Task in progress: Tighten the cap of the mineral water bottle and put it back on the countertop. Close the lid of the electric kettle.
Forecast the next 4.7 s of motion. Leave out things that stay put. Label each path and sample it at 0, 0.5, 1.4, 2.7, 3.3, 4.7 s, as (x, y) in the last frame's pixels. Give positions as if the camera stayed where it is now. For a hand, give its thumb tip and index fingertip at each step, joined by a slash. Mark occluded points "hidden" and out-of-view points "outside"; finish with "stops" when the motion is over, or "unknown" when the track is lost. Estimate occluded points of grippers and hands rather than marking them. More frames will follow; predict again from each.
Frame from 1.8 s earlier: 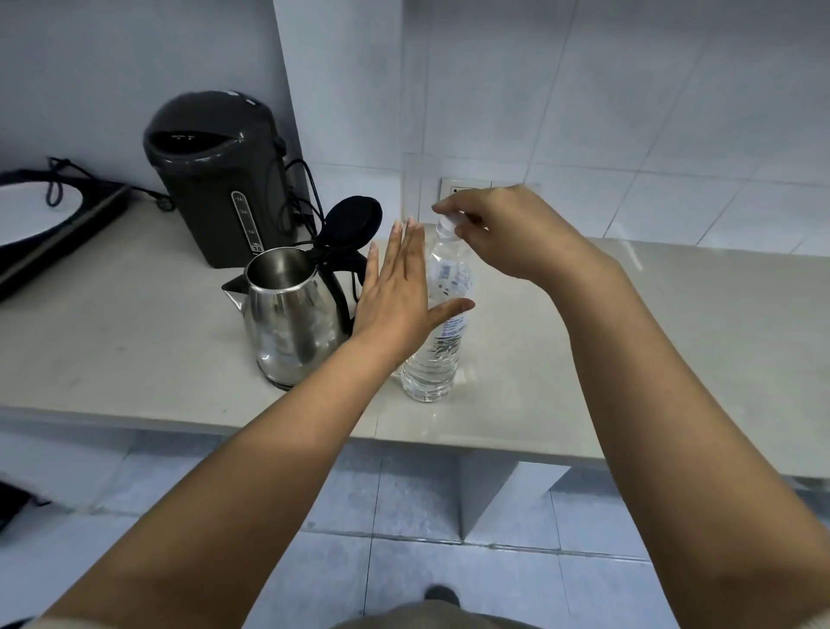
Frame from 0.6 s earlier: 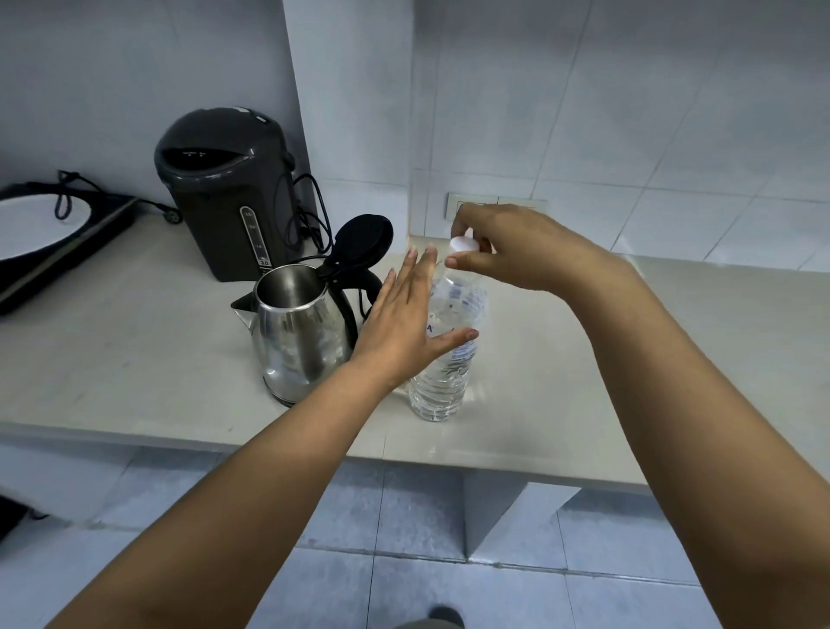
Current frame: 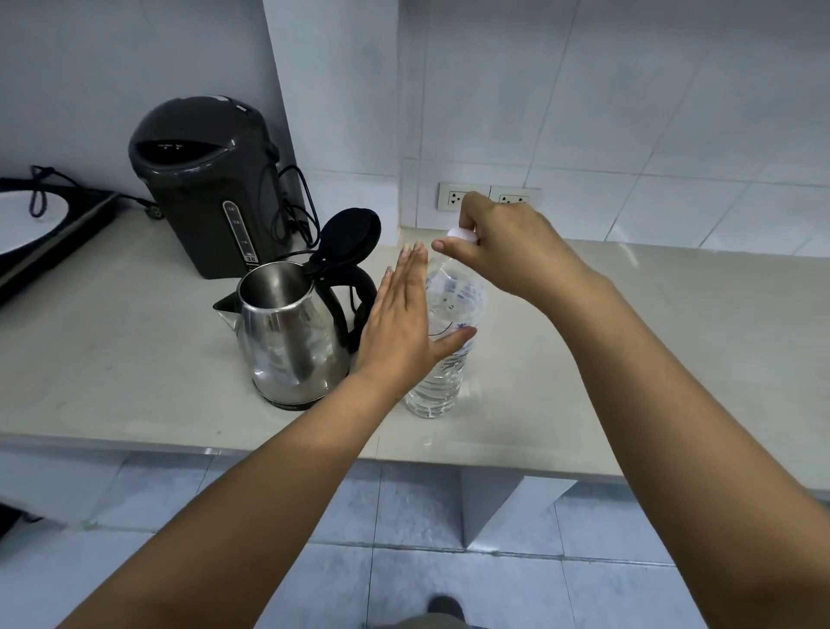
clear plastic water bottle with white cap: (446, 329) (443, 332) (470, 326) (556, 216) (550, 222) (550, 222)
left hand: (474, 324)/(414, 246) (468, 331)/(407, 248) (473, 344)/(426, 284) (561, 217)/(526, 188) (540, 247)/(511, 213) (257, 334)/(206, 298)
right hand: (433, 237)/(468, 228) (432, 241)/(461, 228) (485, 267)/(490, 262) (572, 150)/(576, 154) (575, 204)/(602, 184) (329, 226)/(338, 225)

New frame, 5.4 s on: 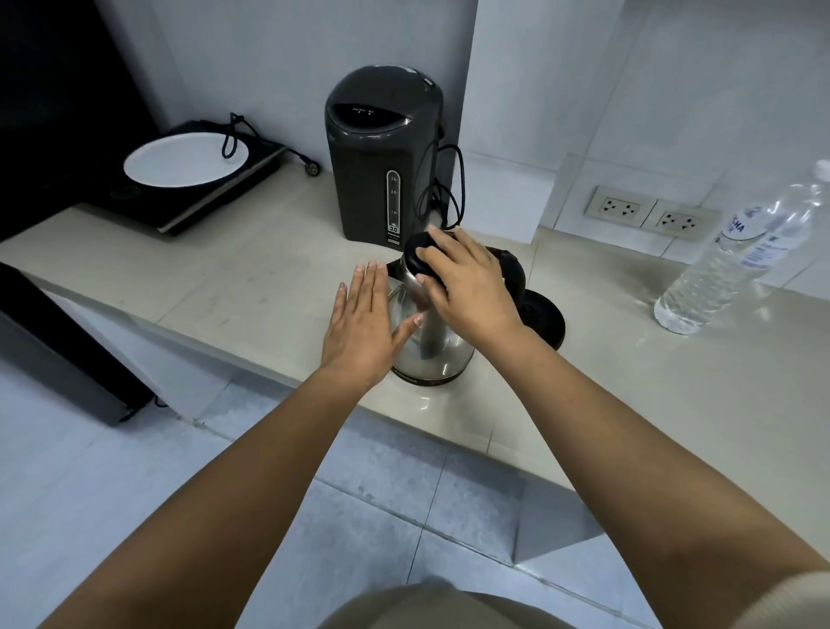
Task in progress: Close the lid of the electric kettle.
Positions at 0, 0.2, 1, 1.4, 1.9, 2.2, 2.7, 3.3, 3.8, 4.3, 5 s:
steel electric kettle with black lid and handle: (433, 322) (433, 322) (438, 312) (438, 311) (473, 303) (525, 290) (563, 268) (555, 269) (558, 274) (565, 276) (565, 277)
left hand: (417, 311)/(375, 261) (418, 311)/(376, 261) (424, 308)/(378, 262) (424, 305)/(378, 263) (457, 289)/(412, 235) (511, 275)/(472, 217) (547, 251)/(514, 206) (541, 255)/(509, 209) (545, 262)/(516, 214) (601, 255)/(584, 199) (599, 262)/(585, 201)
right hand: (424, 276)/(422, 256) (420, 278)/(416, 252) (488, 279)/(520, 249) (506, 280)/(518, 273) (559, 286)/(570, 279) (622, 278)/(634, 274) (642, 265)/(652, 262) (629, 268)/(639, 266) (630, 275)/(641, 273) (630, 274)/(662, 245) (635, 279)/(651, 238)

